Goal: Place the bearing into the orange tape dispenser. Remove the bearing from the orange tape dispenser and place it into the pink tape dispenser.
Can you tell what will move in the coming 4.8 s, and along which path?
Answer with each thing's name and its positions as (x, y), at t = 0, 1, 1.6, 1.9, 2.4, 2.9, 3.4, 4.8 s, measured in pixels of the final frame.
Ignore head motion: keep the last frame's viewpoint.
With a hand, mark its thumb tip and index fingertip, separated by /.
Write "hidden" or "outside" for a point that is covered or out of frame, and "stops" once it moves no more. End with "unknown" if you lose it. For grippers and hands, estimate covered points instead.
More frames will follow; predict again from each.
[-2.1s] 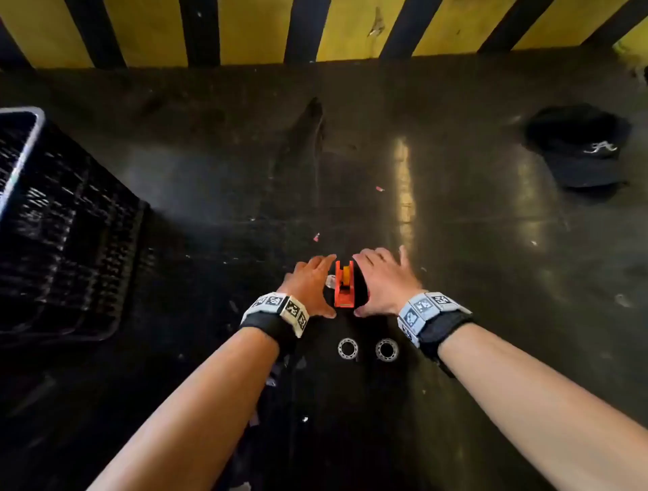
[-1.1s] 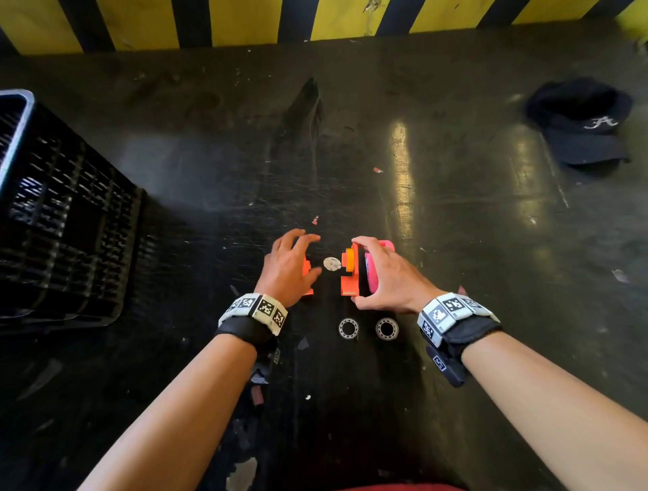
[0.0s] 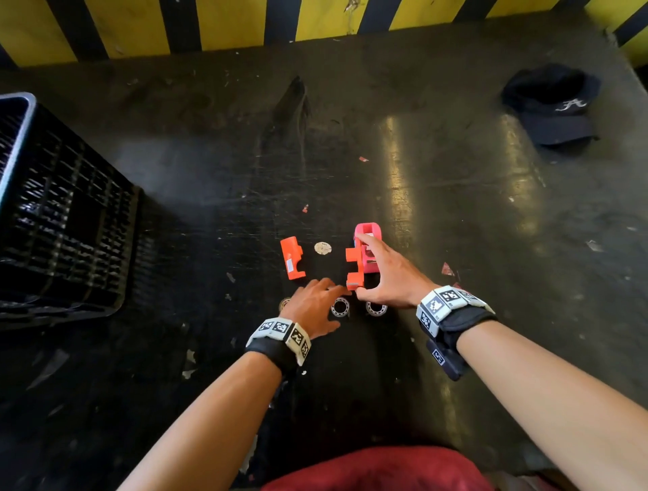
orange tape dispenser side cover: (293, 257) (293, 257) (293, 255) (320, 247) (337, 254) stops
white tape roll (bearing): (340, 307) (345, 256) (342, 241) (343, 243) (349, 243) (349, 248) (351, 242) (348, 251)
left hand: (338, 320)/(346, 288) (341, 263)/(341, 243) (299, 283)/(289, 234) (326, 268)/(316, 233) (342, 273)/(337, 233) (345, 278)/(342, 241) (348, 247)/(347, 223) (341, 289)/(346, 281)
right hand: (355, 293)/(357, 235) (345, 293)/(347, 238) (344, 275)/(341, 233) (348, 273)/(343, 234) (352, 275)/(346, 235) (350, 277)/(347, 239) (346, 285)/(354, 224) (351, 281)/(355, 238)

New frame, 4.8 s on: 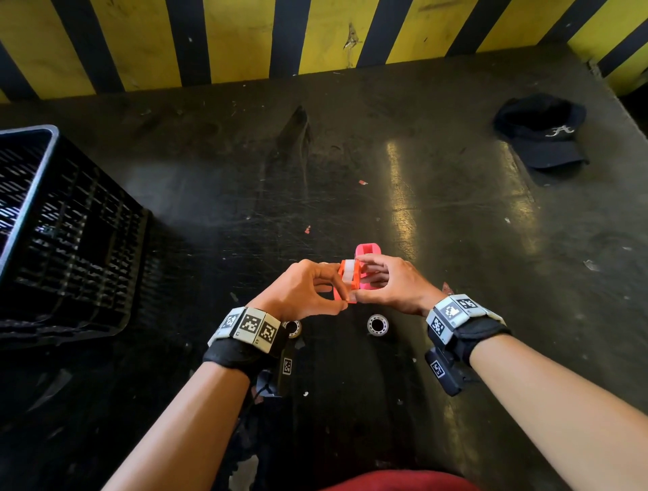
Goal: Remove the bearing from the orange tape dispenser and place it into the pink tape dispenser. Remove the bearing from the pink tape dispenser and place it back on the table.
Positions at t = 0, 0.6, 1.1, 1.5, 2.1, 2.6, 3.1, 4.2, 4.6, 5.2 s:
orange tape dispenser body: (350, 281) (350, 289) (347, 291) (333, 261) (333, 265) (335, 263) stops
orange tape dispenser side cover: (340, 277) (341, 285) (338, 287) (325, 260) (325, 265) hidden hidden (327, 258) stops
white tape roll (bearing): (348, 270) (350, 275) (344, 280) (331, 252) (330, 258) hidden hidden (332, 255) stops
white tape roll (bearing): (378, 325) (378, 325) (378, 325) (378, 325) (378, 325) (378, 325) (378, 325) (378, 325) (378, 325) (365, 292)
white tape roll (bearing): hidden hidden hidden (369, 260) (370, 261) (365, 253) (348, 250) (340, 298) (338, 308) (336, 322)
small clear plastic spindle: hidden hidden hidden hidden hidden hidden hidden (370, 280) (389, 292) (377, 291)
left hand: (342, 307)/(347, 300) (345, 302)/(343, 264) (342, 316)/(347, 255) (335, 289)/(335, 232) (330, 292)/(330, 239) (364, 270)/(362, 241) (347, 263)/(348, 240) (344, 306)/(343, 288) (368, 332)/(370, 300) (368, 298)/(366, 284)
right hand: (352, 300)/(356, 258) (353, 307)/(355, 263) (354, 315)/(349, 265) (363, 280)/(358, 230) (371, 294)/(372, 239) (361, 289)/(368, 230) (370, 292)/(372, 237) (371, 283)/(376, 285) (390, 293)/(397, 295) (383, 293)/(384, 294)

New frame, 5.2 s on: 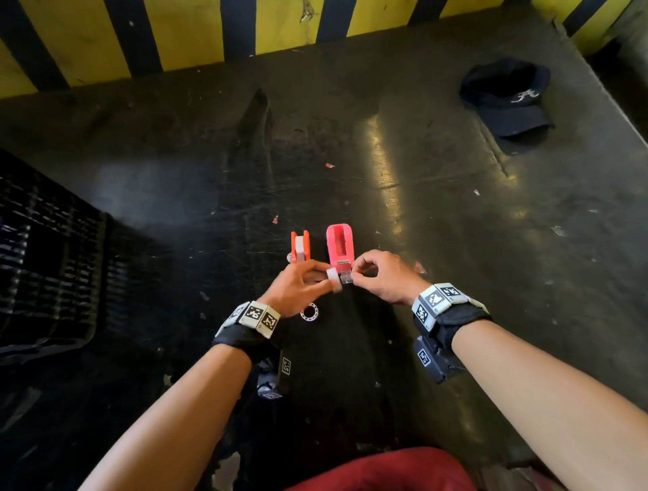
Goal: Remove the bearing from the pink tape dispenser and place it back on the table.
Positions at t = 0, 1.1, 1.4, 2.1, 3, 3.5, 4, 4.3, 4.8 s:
pink tape dispenser: (340, 246) (340, 246) (340, 248) (328, 256) (323, 262) (327, 257) (328, 256) (335, 246) (338, 247)
white tape roll (bearing): (334, 279) (326, 278) (319, 266) (326, 247) (321, 250) (325, 249) (328, 248) (335, 239) (339, 242)
small clear plastic spindle: (346, 276) (330, 277) (318, 266) hidden hidden hidden hidden hidden hidden
left hand: (337, 284)/(335, 270) (323, 294)/(326, 267) (318, 283)/(318, 257) (324, 263)/(323, 233) (319, 253)/(319, 247) (324, 277)/(322, 273) (317, 284)/(332, 279) (280, 278)/(296, 277) (296, 291)/(283, 231)
right hand: (353, 278)/(354, 279) (333, 278)/(332, 277) (344, 275)/(348, 233) (329, 289)/(326, 224) (325, 295)/(323, 237) (325, 290)/(328, 239) (326, 289)/(330, 236) (336, 278)/(336, 215) (342, 276)/(339, 223)

